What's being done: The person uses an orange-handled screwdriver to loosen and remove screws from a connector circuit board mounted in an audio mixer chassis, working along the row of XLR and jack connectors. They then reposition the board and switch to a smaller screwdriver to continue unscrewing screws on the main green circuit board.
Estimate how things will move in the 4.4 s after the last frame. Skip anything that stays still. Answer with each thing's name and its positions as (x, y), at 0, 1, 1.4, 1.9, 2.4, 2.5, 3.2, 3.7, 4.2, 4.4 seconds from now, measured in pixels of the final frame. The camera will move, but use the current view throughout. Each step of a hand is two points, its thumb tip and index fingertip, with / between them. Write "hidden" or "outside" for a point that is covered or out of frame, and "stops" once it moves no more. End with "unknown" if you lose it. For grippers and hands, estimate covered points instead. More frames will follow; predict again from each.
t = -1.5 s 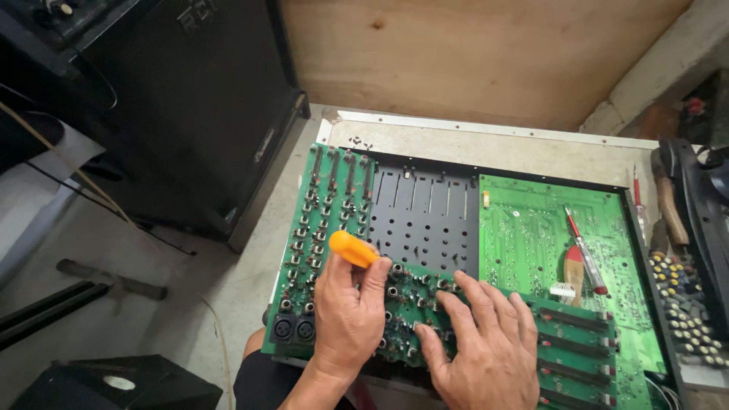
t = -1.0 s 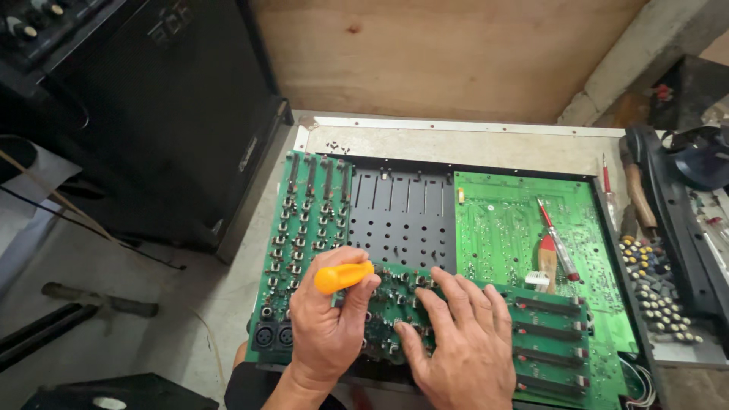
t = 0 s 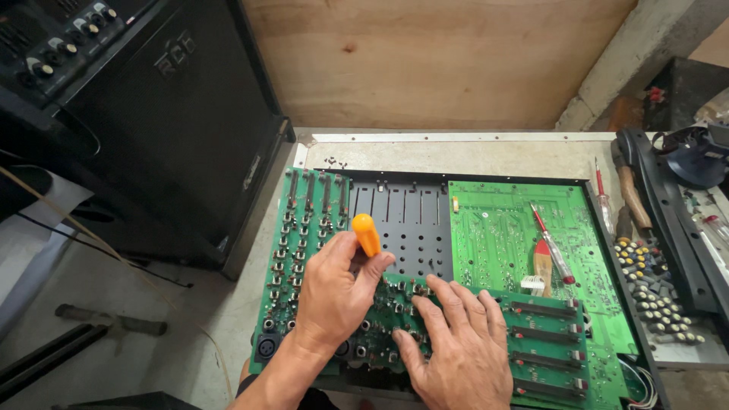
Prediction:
orange-handled screwdriver: (368, 237) (381, 247) (384, 239) (357, 246) (382, 344) (384, 341) (365, 319) (349, 333) (362, 338) (378, 335)
left hand: (390, 254)/(372, 252) (401, 265)/(379, 257) (403, 258)/(383, 252) (384, 262)/(364, 253) (397, 333)/(385, 310) (399, 331)/(387, 310) (390, 312)/(370, 296) (377, 315)/(353, 300) (388, 323)/(367, 306) (404, 322)/(384, 303)
right hand: (399, 334)/(420, 297) (401, 336)/(422, 298) (404, 336)/(424, 298) (402, 335)/(424, 299) (407, 330)/(426, 295) (408, 330)/(426, 295) (407, 331)/(428, 294) (405, 329)/(425, 292) (405, 329)/(425, 292) (409, 332)/(445, 285)

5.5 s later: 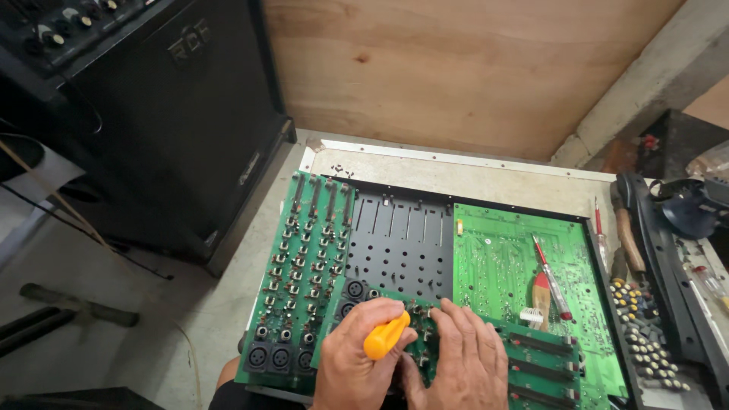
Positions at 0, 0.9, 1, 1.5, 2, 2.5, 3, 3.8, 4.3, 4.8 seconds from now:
orange-handled screwdriver: (388, 335) (373, 346) (385, 358) (416, 365) (440, 373) (407, 367) (417, 358) (417, 345) (401, 362) (403, 374)
left hand: (413, 337)/(395, 312) (404, 342)/(385, 322) (414, 352)/(393, 330) (438, 359)/(420, 335) (454, 362)/(440, 342) (435, 358)/(416, 337) (443, 354)/(425, 333) (444, 347)/(426, 327) (431, 357)/(410, 339) (430, 367)/(412, 349)
right hand: (407, 358)/(441, 308) (410, 357)/(450, 311) (415, 359)/(451, 313) (427, 359)/(456, 316) (443, 360)/(461, 315) (426, 362)/(463, 316) (429, 356)/(461, 316) (427, 369)/(469, 321) (428, 375)/(469, 330) (437, 381)/(471, 340)

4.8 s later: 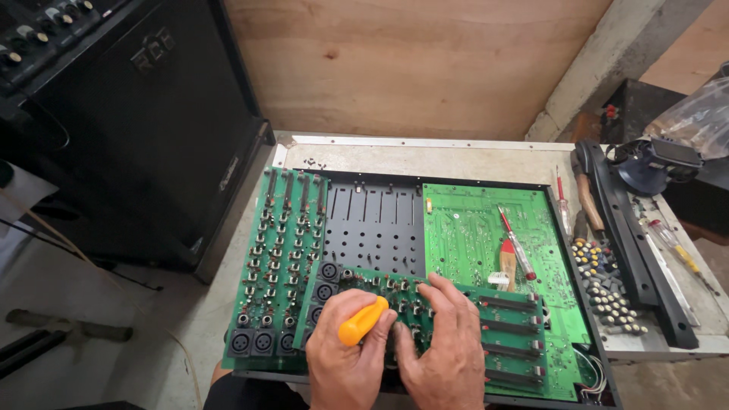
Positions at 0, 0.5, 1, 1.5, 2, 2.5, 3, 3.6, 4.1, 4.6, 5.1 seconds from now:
orange-handled screwdriver: (366, 319) (373, 313) (363, 322) (398, 332) (438, 332) (436, 313) (416, 327) (382, 317) (390, 322) (390, 319) (367, 257)
left hand: (390, 311)/(371, 296) (395, 306)/(376, 294) (391, 315)/(370, 299) (423, 322)/(403, 303) (448, 321)/(438, 302) (452, 302)/(439, 289) (439, 314)/(420, 300) (407, 304)/(388, 293) (413, 314)/(394, 296) (416, 308)/(395, 292) (388, 263)/(374, 242)
right hand: (401, 326)/(426, 285) (398, 323)/(422, 281) (425, 322)/(447, 285) (438, 315)/(454, 283) (448, 311)/(464, 278) (456, 311)/(472, 280) (449, 309)/(463, 276) (434, 306)/(446, 275) (434, 308)/(444, 277) (437, 309)/(450, 278) (437, 310)/(450, 277)

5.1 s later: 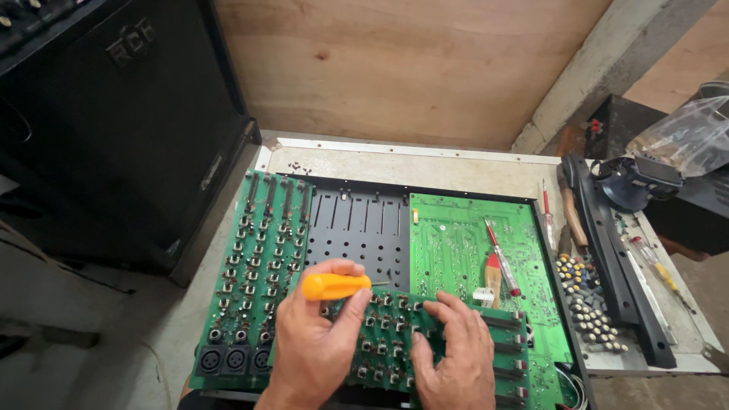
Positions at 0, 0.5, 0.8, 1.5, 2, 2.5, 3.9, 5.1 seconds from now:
orange-handled screwdriver: (342, 286) (352, 260) (354, 255) (375, 272) (343, 255) (334, 248) (303, 246) (304, 246)
left hand: (365, 292)/(351, 269) (368, 270)/(358, 243) (368, 267)/(357, 243) (388, 277)/(381, 256) (359, 265)/(348, 240) (348, 257)/(338, 232) (325, 246)/(313, 250) (325, 248)/(313, 249)
right hand: (418, 338)/(433, 303) (420, 331)/(435, 297) (422, 326)/(436, 292) (423, 324)/(438, 289) (421, 324)/(436, 290) (419, 324)/(433, 291) (415, 328)/(426, 296) (414, 328)/(425, 296)

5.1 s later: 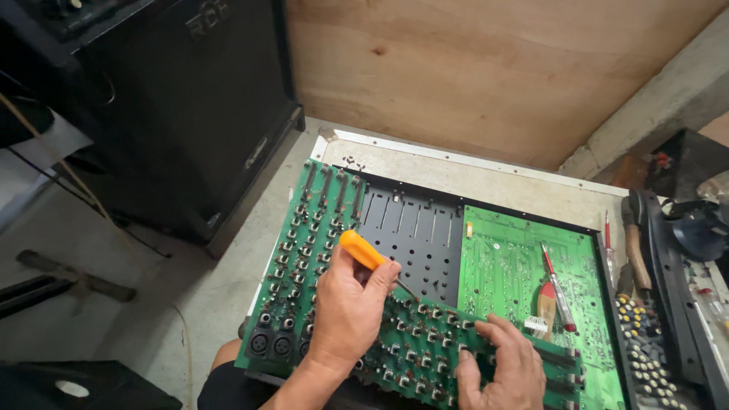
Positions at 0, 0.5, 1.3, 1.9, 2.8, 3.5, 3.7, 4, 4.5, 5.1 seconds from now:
orange-handled screwdriver: (371, 257) (381, 261) (453, 291) (355, 263) (352, 263) (341, 263) (350, 269) (356, 274) (355, 274) (367, 282)
left hand: (394, 264)/(379, 261) (404, 271)/(384, 266) (452, 299)/(429, 289) (379, 272)/(360, 270) (376, 278)/(362, 270) (366, 270)/(355, 266) (374, 279)/(360, 274) (379, 285)/(359, 282) (380, 288)/(361, 283) (392, 295)/(380, 282)
right hand: (465, 357)/(483, 326) (464, 357)/(483, 327) (465, 359)/(481, 330) (456, 357)/(472, 327) (446, 357)/(463, 328) (447, 358)/(467, 322) (447, 360)/(462, 323) (447, 365)/(463, 327) (447, 365)/(464, 327) (452, 369)/(471, 334)

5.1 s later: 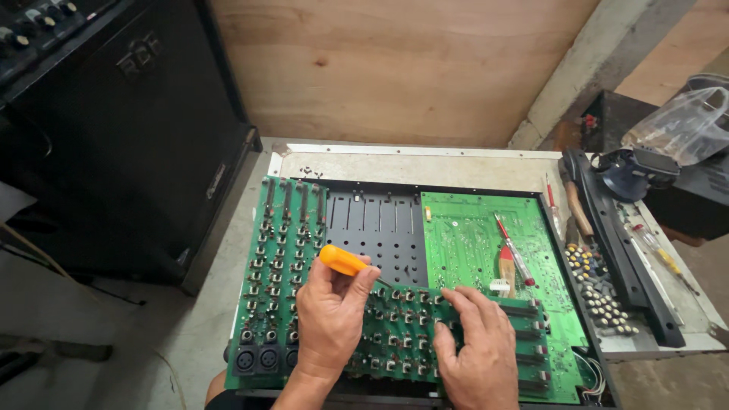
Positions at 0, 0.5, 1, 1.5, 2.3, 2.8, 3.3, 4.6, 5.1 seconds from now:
orange-handled screwdriver: (349, 264) (366, 254) (380, 255) (364, 258) (428, 273) (442, 265) (454, 265) (452, 259) (468, 261)
left hand: (373, 270)/(361, 262) (391, 259)/(373, 262) (404, 266)/(382, 265) (392, 264)/(379, 261) (452, 283)/(429, 272) (467, 277)/(441, 271) (477, 278)/(448, 273) (474, 275)/(449, 270) (484, 278)/(458, 270)
right hand: (439, 326)/(449, 291) (443, 325)/(452, 289) (440, 323)/(449, 288) (442, 323)/(452, 288) (450, 327)/(463, 287) (455, 330)/(470, 290) stops

